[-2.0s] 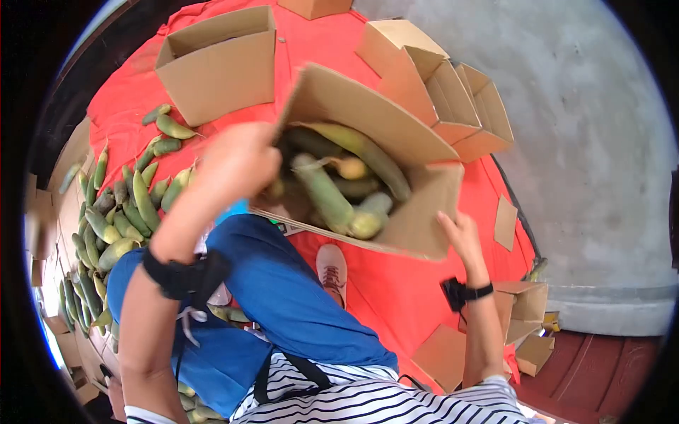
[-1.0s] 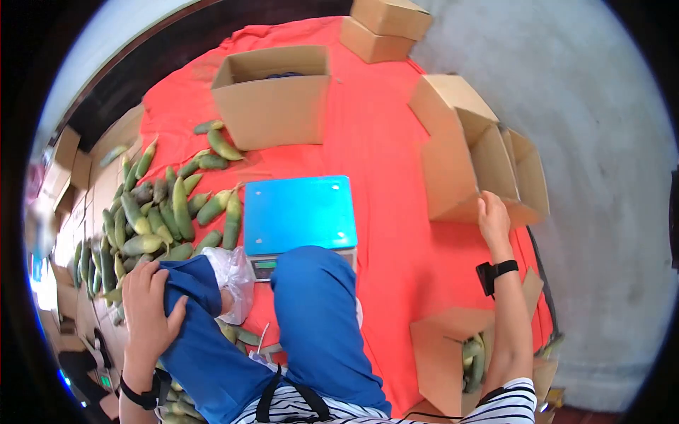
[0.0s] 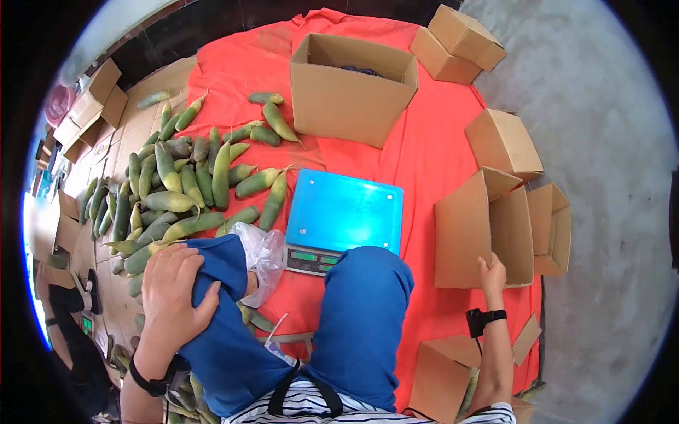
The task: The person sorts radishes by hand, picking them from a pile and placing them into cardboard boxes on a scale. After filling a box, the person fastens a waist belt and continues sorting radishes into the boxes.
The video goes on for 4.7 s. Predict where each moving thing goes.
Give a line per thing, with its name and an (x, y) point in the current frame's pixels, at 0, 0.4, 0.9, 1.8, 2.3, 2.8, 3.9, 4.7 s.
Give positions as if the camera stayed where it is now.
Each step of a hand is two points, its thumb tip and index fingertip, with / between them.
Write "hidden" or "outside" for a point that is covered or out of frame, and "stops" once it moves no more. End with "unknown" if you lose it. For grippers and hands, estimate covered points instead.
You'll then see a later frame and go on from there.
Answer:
open cardboard box: (484, 231) (424, 188) (332, 213) (251, 257) (320, 203) (351, 197) (320, 196) (330, 202)
plump pale green radish: hidden hidden hidden (221, 365) (174, 329) (338, 171) (327, 214) (327, 214)
short green radish: hidden hidden hidden (238, 319) (238, 319) hidden (238, 317) (345, 228)
left hand: (210, 288)/(198, 261) (204, 294)/(190, 273) (155, 310)/(143, 279) (217, 379)/(203, 370) (165, 346)/(143, 334) (283, 215)/(252, 177) (242, 326)/(228, 311) (206, 257)/(203, 239)
right hand: (481, 260)/(488, 256) (466, 261)/(474, 257) (413, 266)/(417, 242) (325, 298)/(340, 272) (361, 244)/(363, 223) (362, 251)/(373, 241) (358, 254)/(370, 244) (359, 263)/(369, 251)

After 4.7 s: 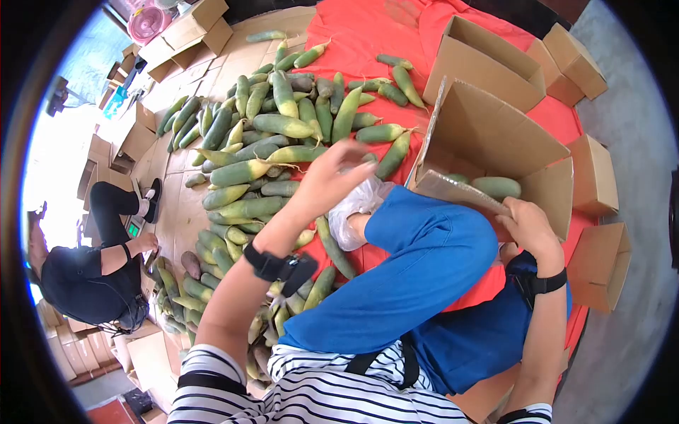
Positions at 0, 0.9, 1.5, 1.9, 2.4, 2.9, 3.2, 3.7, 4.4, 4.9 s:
open cardboard box: (493, 161) (468, 154) (504, 160) (503, 161) (474, 165) (468, 160) (485, 157) (499, 157) (464, 166) (476, 159)
thick green radish: (320, 288) (322, 285) (318, 194) (503, 173) hidden hidden hidden hidden hidden hidden
light green radish with root: (281, 321) (281, 321) (281, 321) (281, 321) (281, 321) (278, 305) (271, 236) (499, 163) hidden hidden
green radish: hidden hidden hidden hidden hidden hidden hidden hidden (252, 326) (256, 291)
left hand: (372, 170)/(367, 153) (326, 304)/(309, 295) (313, 229)/(302, 206) (448, 179)/(437, 145) (282, 330)/(269, 322) (292, 316)/(273, 312) (285, 245)/(267, 230) (430, 150)/(418, 135) (260, 334)/(247, 325) (266, 297)/(254, 286)
right hand: (500, 222)/(509, 215) (503, 209)/(513, 205) (504, 213)/(516, 209) (505, 212)/(515, 209) (505, 210)/(514, 203) (504, 208)/(513, 203) (505, 210)/(514, 204) (505, 211)/(515, 208) (506, 206)/(514, 197) (505, 205)/(514, 196)

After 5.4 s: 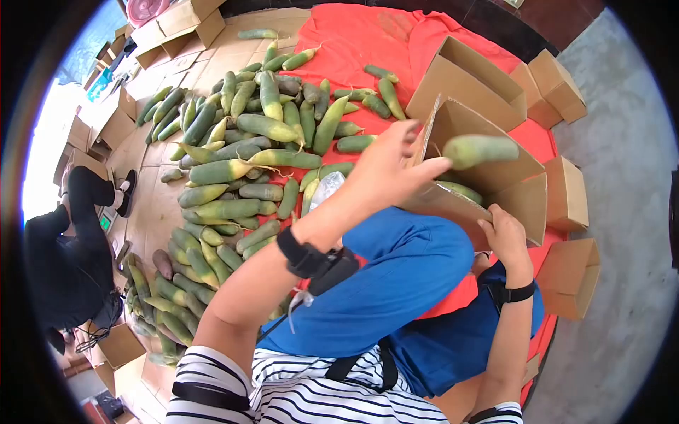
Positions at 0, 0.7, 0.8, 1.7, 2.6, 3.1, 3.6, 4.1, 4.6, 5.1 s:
open cardboard box: (477, 175) (454, 174) (455, 175) (477, 174) (457, 175) (456, 174) (459, 174) (471, 172) (476, 172) (461, 169)
dull green radish: (267, 302) (268, 303) (268, 303) (277, 207) hidden hidden hidden hidden hidden hidden
large green radish with pale tip: (274, 283) (274, 283) (274, 283) (274, 283) (273, 280) (272, 281) (271, 282) (283, 211) (472, 174) hidden
left hand: (441, 161)/(419, 127) (273, 324)/(263, 327) (274, 321)/(267, 324) (287, 233)/(281, 221) (290, 307)/(293, 300) (291, 304)/(292, 299) (290, 304)/(291, 299) (285, 215)/(276, 202) (419, 155)/(410, 148) (318, 274)/(320, 266)

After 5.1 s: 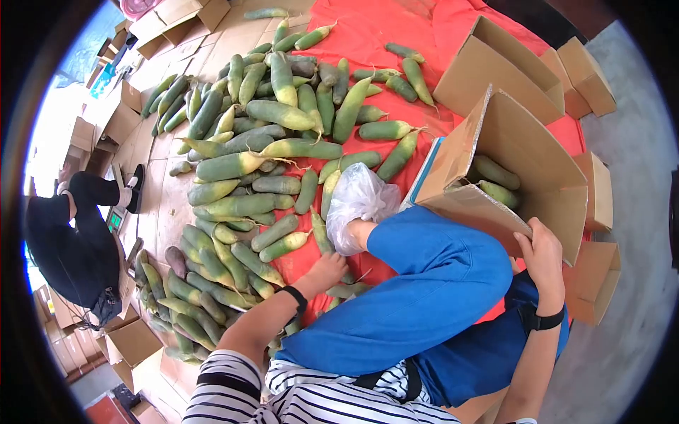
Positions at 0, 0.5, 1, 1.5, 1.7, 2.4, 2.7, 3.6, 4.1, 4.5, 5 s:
open cardboard box: (504, 175) (502, 173) (524, 180) (524, 185) (520, 183) (505, 176) (523, 179) (515, 188) (489, 182) (494, 183) (532, 186)
long curved green radish: (326, 246) (324, 245) (306, 220) (521, 161) (498, 181) stops
small dark green radish: (348, 289) (348, 289) (348, 289) (348, 289) (348, 289) (346, 267) (313, 268) hidden hidden hidden hidden
green radish with yellow tip: hidden hidden hidden hidden hidden hidden hidden (285, 306) (289, 305) (287, 305) (292, 261)
left hand: (339, 274)/(341, 265) (342, 273)/(344, 265) (324, 232)/(309, 210) (511, 169)/(493, 140) (359, 214)/(350, 205) (332, 278)/(326, 263) (308, 267)/(295, 268) (304, 294)/(300, 283) (302, 333)/(304, 320) (303, 331)/(306, 319) (292, 272)/(279, 251)

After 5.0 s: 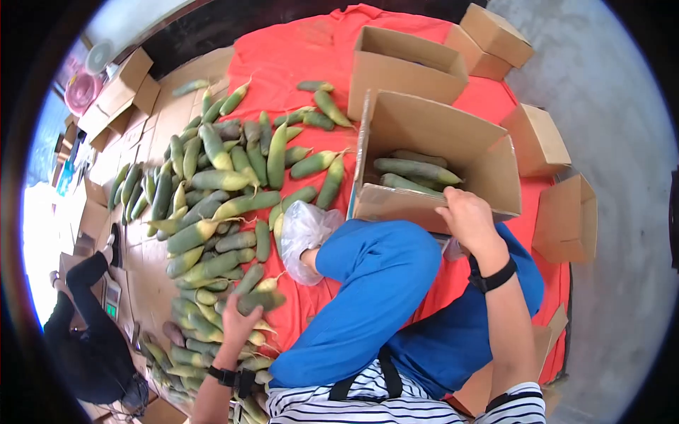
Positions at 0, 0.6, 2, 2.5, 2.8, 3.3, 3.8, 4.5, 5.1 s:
open cardboard box: (435, 161) (435, 161) (421, 164) (428, 160) (409, 175) (397, 176) (420, 159) (435, 161) (412, 169)
green radish with yellow tip: (260, 301) (438, 184) hidden hidden hidden hidden hidden hidden hidden
thick dark green radish: hidden hidden (242, 262) (447, 176) stops
green and yellow radish: hidden hidden hidden hidden (251, 365) (261, 370) (253, 357) (404, 141) (396, 157)
left hand: (259, 309)/(244, 294) (343, 206)/(331, 181) (227, 278)/(213, 263) (320, 230)/(306, 209) (262, 354)/(254, 348) (269, 359)/(267, 355) (270, 358)/(258, 347) (357, 158)/(334, 128) (288, 372)/(286, 365)

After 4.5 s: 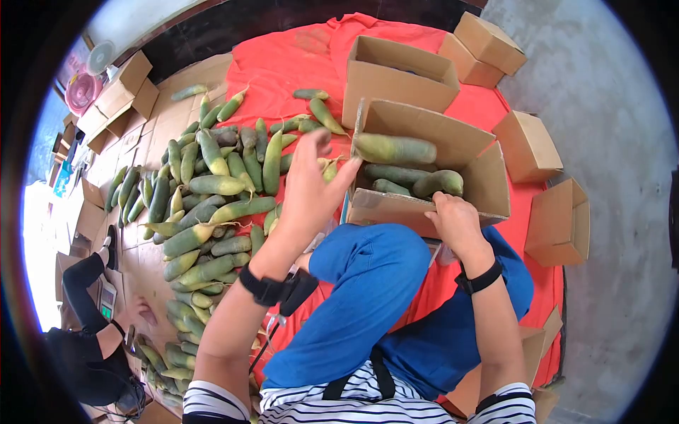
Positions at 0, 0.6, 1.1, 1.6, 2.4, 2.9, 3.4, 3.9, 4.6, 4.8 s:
open cardboard box: (424, 166) (402, 174) (388, 180) (384, 182) (388, 177) (387, 179) (385, 180) (392, 175) (416, 162) (426, 165)
tapered green radish: hidden hidden (264, 384) (270, 384) (253, 310) (243, 317) (243, 317) hidden hidden hidden
purplish radish: hidden hidden hidden hidden hidden hidden (268, 380) (223, 316) (204, 297) (204, 297)
blunt gray-green radish: (236, 286) (236, 286) (236, 286) (236, 286) (236, 286) (236, 286) (236, 286) (236, 286) (245, 279) (251, 274)
left hand: (348, 163)/(327, 136) (282, 376)/(281, 369) (287, 379)/(285, 363) (294, 383)/(293, 370) (243, 319)/(226, 314) (249, 344)/(237, 338) (279, 385)/(266, 372) (223, 319)/(207, 308) (246, 298)/(245, 284) (257, 289)/(243, 267)

